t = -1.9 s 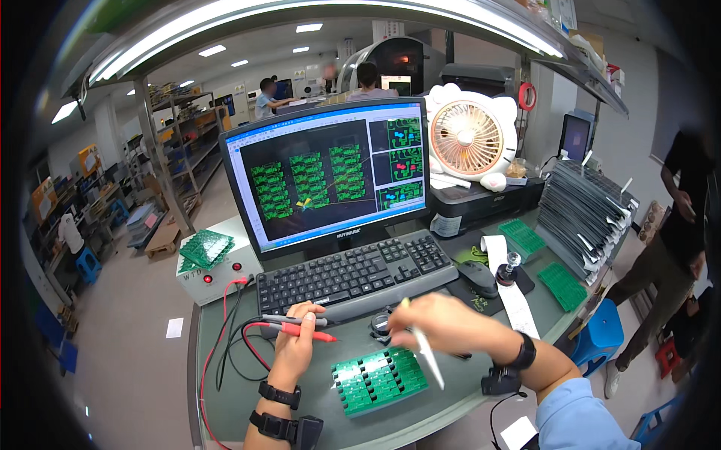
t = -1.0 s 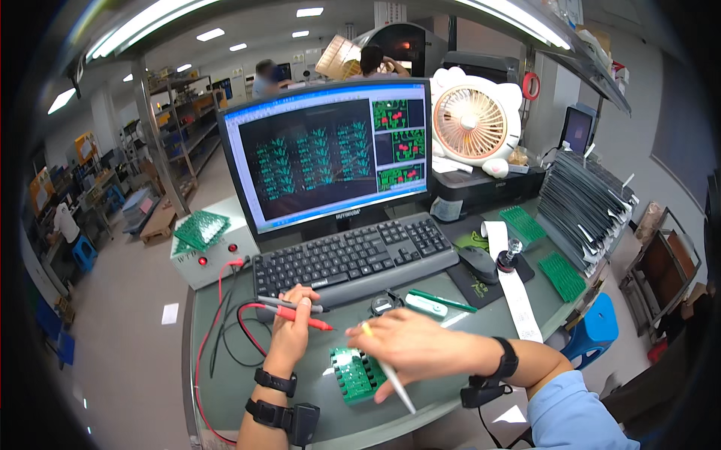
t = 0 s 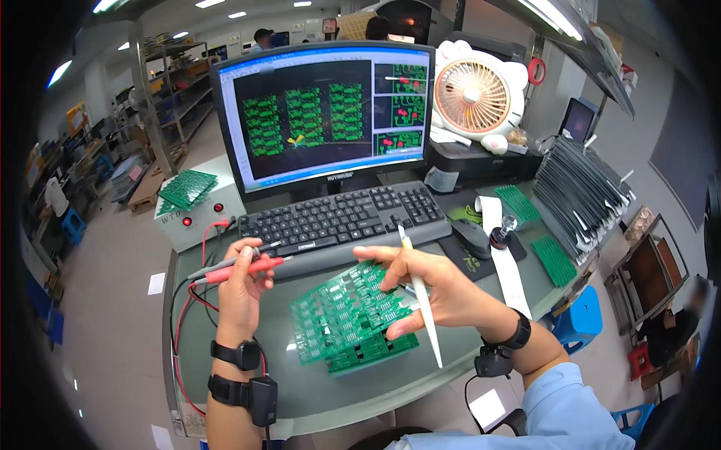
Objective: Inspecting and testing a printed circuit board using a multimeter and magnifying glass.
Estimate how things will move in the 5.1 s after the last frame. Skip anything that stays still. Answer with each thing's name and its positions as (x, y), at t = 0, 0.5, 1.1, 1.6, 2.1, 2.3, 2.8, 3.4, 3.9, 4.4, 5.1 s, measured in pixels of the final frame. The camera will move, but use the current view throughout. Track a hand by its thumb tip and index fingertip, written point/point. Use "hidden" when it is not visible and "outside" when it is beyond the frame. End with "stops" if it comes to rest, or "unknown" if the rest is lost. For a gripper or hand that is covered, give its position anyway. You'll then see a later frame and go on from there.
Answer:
red test probe: (243, 269) (296, 312) (314, 324) (314, 322) (315, 321) (320, 321) (325, 321) (311, 335) stops
gray test probe: (231, 262) (280, 288) (295, 298) (296, 297) (297, 296) (300, 294) (306, 291) (414, 293) (421, 320) stops
white pen-shaped scraper knife: (421, 297) (471, 242) (461, 247) (463, 244) (463, 242) (469, 239) (363, 318) (438, 304) (427, 333) stops
green circuit board panel: (350, 312) (369, 331) stops
left hand: (246, 248)/(258, 243) (326, 314)/(310, 298) (348, 329)/(336, 314) (349, 328)/(336, 315) (350, 331)/(337, 314) (351, 331)/(337, 314) (353, 335)/(352, 322) (345, 337)/(333, 317) (341, 335)/(326, 317) (343, 338)/(328, 319) (345, 340)/(327, 319)
right hand: (389, 339)/(389, 289) (450, 230)/(453, 224) (458, 239)/(462, 222) (459, 241)/(461, 225) (459, 241)/(463, 223) (460, 230)/(465, 214) (326, 319)/(330, 302) (391, 313)/(398, 314) (384, 348)/(392, 336) (383, 343)/(397, 336) (383, 342)/(398, 335)

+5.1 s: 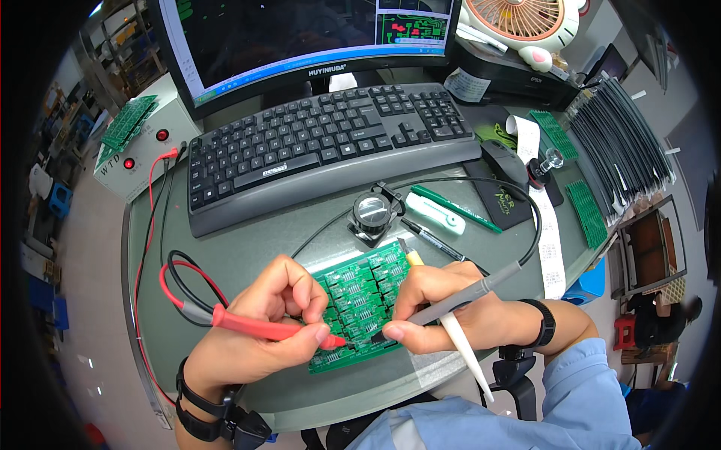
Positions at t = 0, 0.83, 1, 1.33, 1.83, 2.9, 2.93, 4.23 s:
gray test probe: (451, 303) (450, 303) (448, 301) (426, 307) (430, 284) (258, 273) (258, 273) (253, 263)
white pen-shaped scraper knife: (454, 330) (451, 333) (450, 336) (427, 345) (438, 337) (472, 365) (470, 367) (458, 382)
left hand: (330, 335)/(300, 300) (330, 332)/(303, 306) (332, 331)/(305, 305) (336, 334)/(313, 311) (332, 333)/(312, 312) (331, 331)/(320, 305) (331, 330)/(318, 307) (331, 320)/(316, 300)
right hand: (388, 337)/(412, 323) (384, 339)/(409, 326) (383, 336)/(408, 323) (365, 341)/(394, 325) (370, 323)/(402, 310) (396, 374)/(380, 336) (399, 381)/(383, 351) (383, 350)/(408, 354)

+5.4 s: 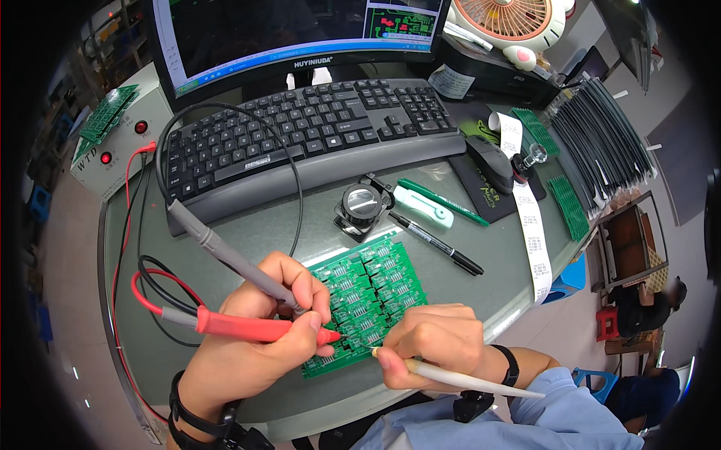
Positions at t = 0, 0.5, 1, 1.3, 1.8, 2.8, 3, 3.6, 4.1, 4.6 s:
red test probe: hidden (265, 330) (264, 329) (264, 331) (265, 332) (261, 326) (262, 327) (263, 363) (260, 327) (263, 331)
gray test probe: hidden (237, 259) (237, 261) (233, 263) (234, 264) (235, 256) (235, 257) (321, 299) (427, 268) (429, 268)
white pen-shaped scraper knife: (457, 378) (457, 378) (473, 359) (469, 362) (455, 368) (453, 378) (454, 380) (431, 369) (454, 325) (452, 326)
right hand: (379, 350)/(409, 352) (378, 348)/(409, 352) (384, 347)/(411, 348) (379, 345)/(408, 345) (370, 346)/(400, 343) (373, 352)/(403, 353) (373, 352)/(405, 353) (321, 353)/(311, 305) (380, 285)/(406, 277) (378, 291)/(400, 278)

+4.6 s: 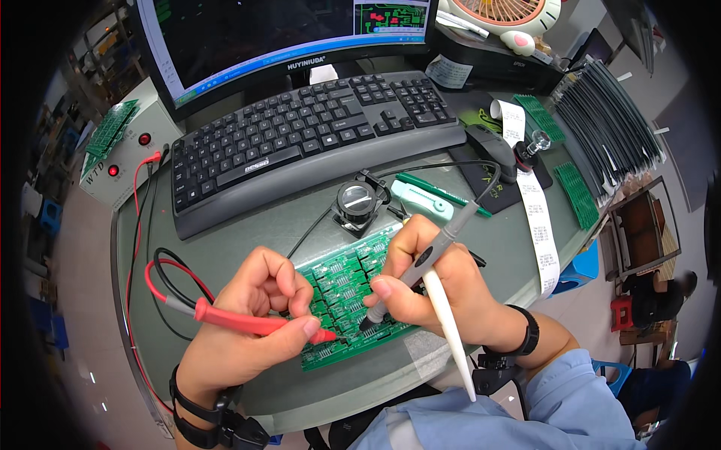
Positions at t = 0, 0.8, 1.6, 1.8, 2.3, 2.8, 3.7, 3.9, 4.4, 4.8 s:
red test probe: (261, 325) (264, 328) (267, 323) (245, 291) (215, 269) (234, 277) (179, 242) (188, 249) (239, 265) (242, 280)
gray test probe: (424, 262) (427, 267) (339, 266) (214, 241) (178, 253) (205, 252) (185, 224) (201, 233) hidden hidden
white pen-shaped scraper knife: (447, 321) (450, 323) (363, 327) (472, 201) (421, 287) (417, 297) (587, 178) (572, 195) (558, 301) (580, 255)
green circuit board panel: (355, 296) (355, 296) (355, 296) (355, 296) (353, 321) (346, 349) (610, 165) (585, 194) (627, 200) (627, 200)
left hand: (318, 326)/(287, 288) (319, 327)/(289, 294) (327, 323)/(326, 277) (285, 295)/(280, 279) (199, 247)/(245, 272) (231, 262)/(292, 279) (197, 226)/(198, 255) (214, 239)/(209, 259) (401, 345)/(388, 329) (537, 307)/(541, 268)
right hand: (372, 285)/(395, 272) (373, 292)/(405, 277) (309, 312)/(333, 275) (396, 148)/(405, 159) (394, 311)/(384, 240) (411, 330)/(386, 273) (571, 169)/(587, 158) (562, 188)/(578, 184) (540, 282)/(538, 260) (561, 249)/(553, 240)

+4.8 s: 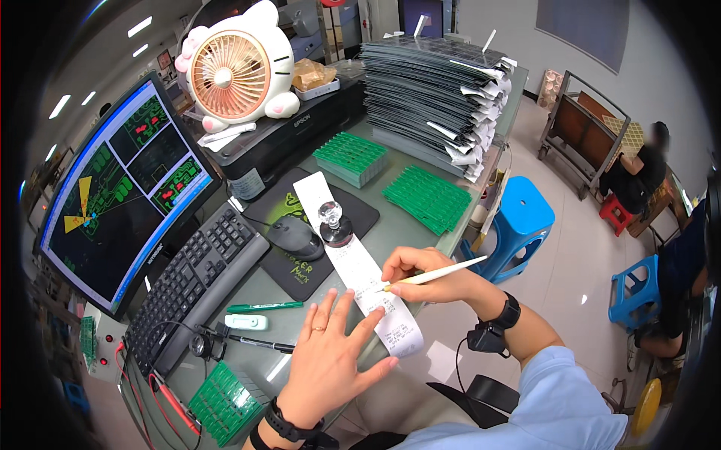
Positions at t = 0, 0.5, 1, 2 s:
white pen-shaped scraper knife: (434, 274) (420, 277) (365, 224) (370, 357)
crystal-knob paperweight with dark base: (335, 225) (335, 225) (334, 223) (303, 186)
left hand: (391, 360)/(378, 321) (391, 360)/(378, 321) (389, 360)/(377, 321) (286, 376)/(270, 346)
right hand: (396, 288)/(389, 281) (387, 291)/(391, 283) (341, 227)/(332, 203) (333, 342)/(321, 314)

